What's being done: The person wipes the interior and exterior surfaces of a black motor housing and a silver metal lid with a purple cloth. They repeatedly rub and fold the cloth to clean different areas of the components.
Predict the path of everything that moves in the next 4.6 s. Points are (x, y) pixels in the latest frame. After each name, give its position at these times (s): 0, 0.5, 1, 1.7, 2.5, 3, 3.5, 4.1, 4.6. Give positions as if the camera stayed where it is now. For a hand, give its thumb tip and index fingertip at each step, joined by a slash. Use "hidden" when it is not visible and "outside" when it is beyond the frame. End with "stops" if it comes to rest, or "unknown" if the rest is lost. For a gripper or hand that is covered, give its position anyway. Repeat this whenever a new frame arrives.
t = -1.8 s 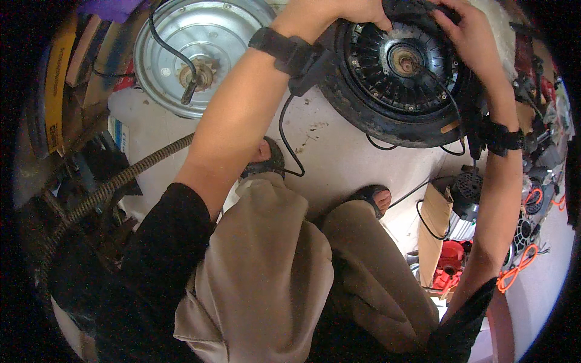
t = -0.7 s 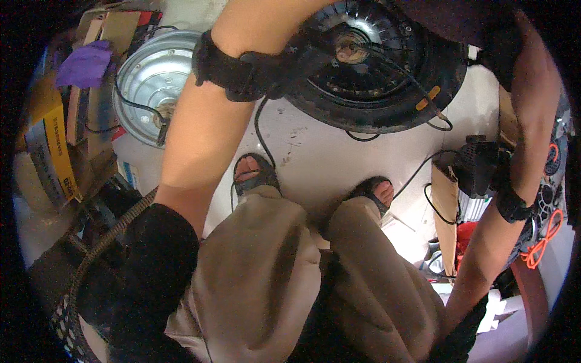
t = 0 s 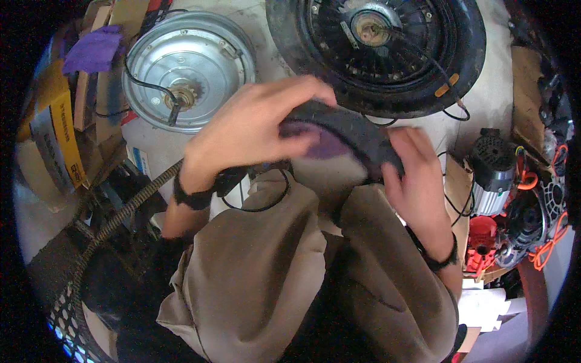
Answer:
purple and dark grey cloth: (343, 134) (407, 138) (398, 107) (411, 96) (427, 97) (390, 109) (393, 93) (372, 96) (348, 88)
left hand: (304, 144)/(330, 108) (348, 146)/(365, 128) (364, 115)/(380, 106) (388, 124)/(408, 105) (393, 125)/(415, 107) (359, 137)/(379, 123) (360, 123)/(380, 97) (348, 124)/(365, 103) (328, 115)/(335, 91)
right hand: (390, 176)/(384, 143) (437, 156)/(435, 157) (419, 118)/(448, 111) (440, 77)/(477, 69) (450, 79)/(464, 72) (394, 129)/(400, 107) (402, 88)/(425, 62) (384, 108)/(379, 88) (362, 106)/(352, 78)

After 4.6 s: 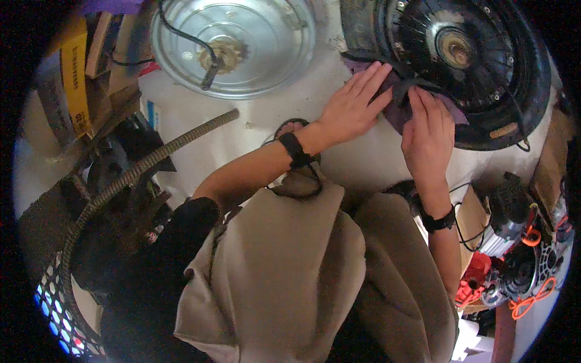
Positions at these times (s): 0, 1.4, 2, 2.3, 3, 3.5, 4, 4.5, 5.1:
purple and dark grey cloth: (403, 94) (405, 96) (439, 119) (457, 129) (443, 127) (416, 107) (400, 30) (385, 69) (388, 93)
left hand: (372, 114)/(388, 92) (385, 132)/(393, 92) (385, 134)/(411, 107) (414, 159)/(441, 149) (425, 128)/(429, 142) (368, 91)/(357, 113) (380, 84)/(377, 60) (379, 85)/(381, 56) (371, 80)/(363, 63)
right hand: (414, 118)/(414, 88) (407, 125)/(416, 104) (455, 140)/(482, 131) (477, 142)/(496, 138) (454, 139)/(465, 141) (411, 129)/(427, 103) (406, 68)/(397, 33) (406, 117)/(407, 107) (421, 131)/(418, 109)

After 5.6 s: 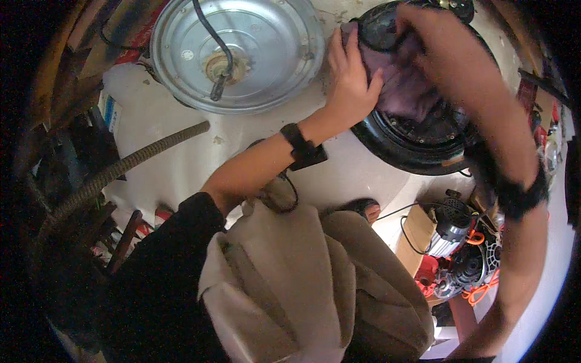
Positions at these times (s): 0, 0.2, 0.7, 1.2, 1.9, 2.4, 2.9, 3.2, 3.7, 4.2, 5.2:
purple and dark grey cloth: (398, 73) (387, 31) (379, 25) (338, 25) (345, 7) (331, 73) outside (353, 44) outside (351, 42) outside
left hand: (377, 71)/(352, 33) (373, 45)/(337, 12) (379, 20)/outside (363, 73)/(350, 34) (367, 74)/(365, 32) (340, 133)/(340, 96) unknown
right hand: (421, 55)/(406, 26) outside (387, 25)/(383, 6) (349, 46)/(356, 25) (331, 31)/(362, 4) (311, 124)/(341, 83) (324, 27)/outside (319, 97)/(354, 56) (362, 13)/outside (327, 87)/(353, 49) outside

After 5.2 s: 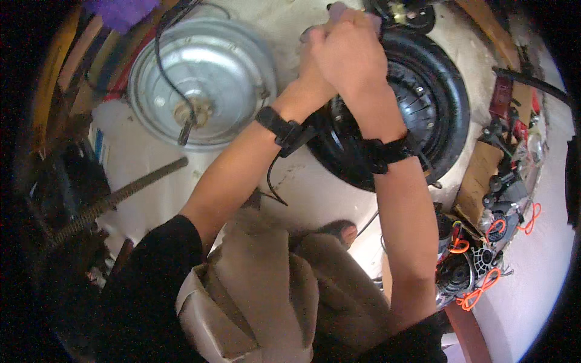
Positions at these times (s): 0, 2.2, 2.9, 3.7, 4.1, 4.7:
purple and dark grey cloth: (350, 16) hidden (424, 99) (403, 73) (409, 110) (423, 111)
left hand: (353, 71)/(347, 47) (498, 88)/(516, 84) (396, 85)/(399, 65) (377, 92)/(378, 72) (383, 100)/(378, 79) (400, 95)/(406, 75)
right hand: (319, 32)/(345, 18) (510, 151)/(523, 154) (431, 129)/(433, 125) (407, 95)/(409, 88) (435, 126)/(431, 115) (438, 136)/(432, 132)

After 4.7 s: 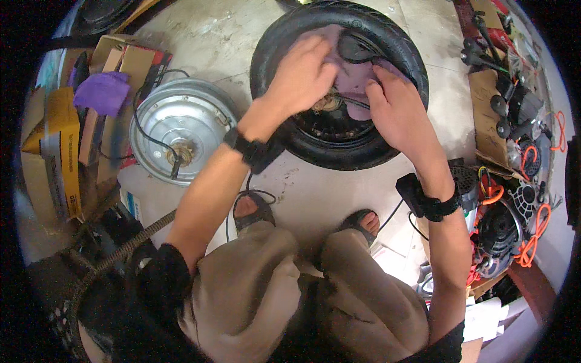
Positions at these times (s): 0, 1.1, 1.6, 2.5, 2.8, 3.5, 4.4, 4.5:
purple and dark grey cloth: (352, 68) (362, 61) (323, 203) (317, 149) (314, 134) (297, 108) (302, 109) (308, 112)
left hand: (322, 67)/(322, 48) (296, 43)/(295, 39) (293, 214)/(295, 197) (269, 148)/(263, 147) (293, 132)/(288, 119) (281, 85)/(282, 77) (286, 86)/(285, 75) (289, 89)/(289, 78)
right hand: (374, 81)/(376, 82) (378, 40)/(387, 39) (349, 213)/(355, 200) (365, 174)/(366, 159) (359, 167)/(351, 156) (320, 155)/(323, 148) (323, 151)/(327, 143) (338, 142)/(343, 135)

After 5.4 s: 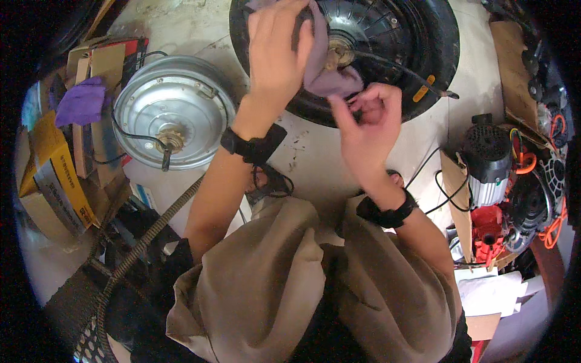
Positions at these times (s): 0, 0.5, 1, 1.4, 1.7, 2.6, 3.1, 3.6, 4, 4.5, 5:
purple and dark grey cloth: (318, 59) (337, 81) (335, 77) (339, 72) (317, 63) (321, 65) (334, 73) (329, 74) (330, 71) (326, 99) (329, 99)
left hand: (308, 24)/(308, 5) (315, 63)/(307, 33) (322, 81)/(309, 47) (313, 56)/(306, 9) (296, 52)/(273, 14) (293, 49)/(285, 8) (311, 51)/(316, 13) (318, 40)/outside (306, 32)/outside (296, 103)/(299, 85) (306, 100)/(306, 76)
right hand: (334, 99)/(354, 94) (395, 103)/(413, 100) (387, 87)/(392, 78) (391, 89)/(397, 81) (380, 83)/(385, 72) (378, 85)/(387, 75) (387, 95)/(393, 86) (380, 96)/(389, 92) (379, 96)/(384, 92) (384, 100)/(391, 96) (376, 94)/(381, 87)

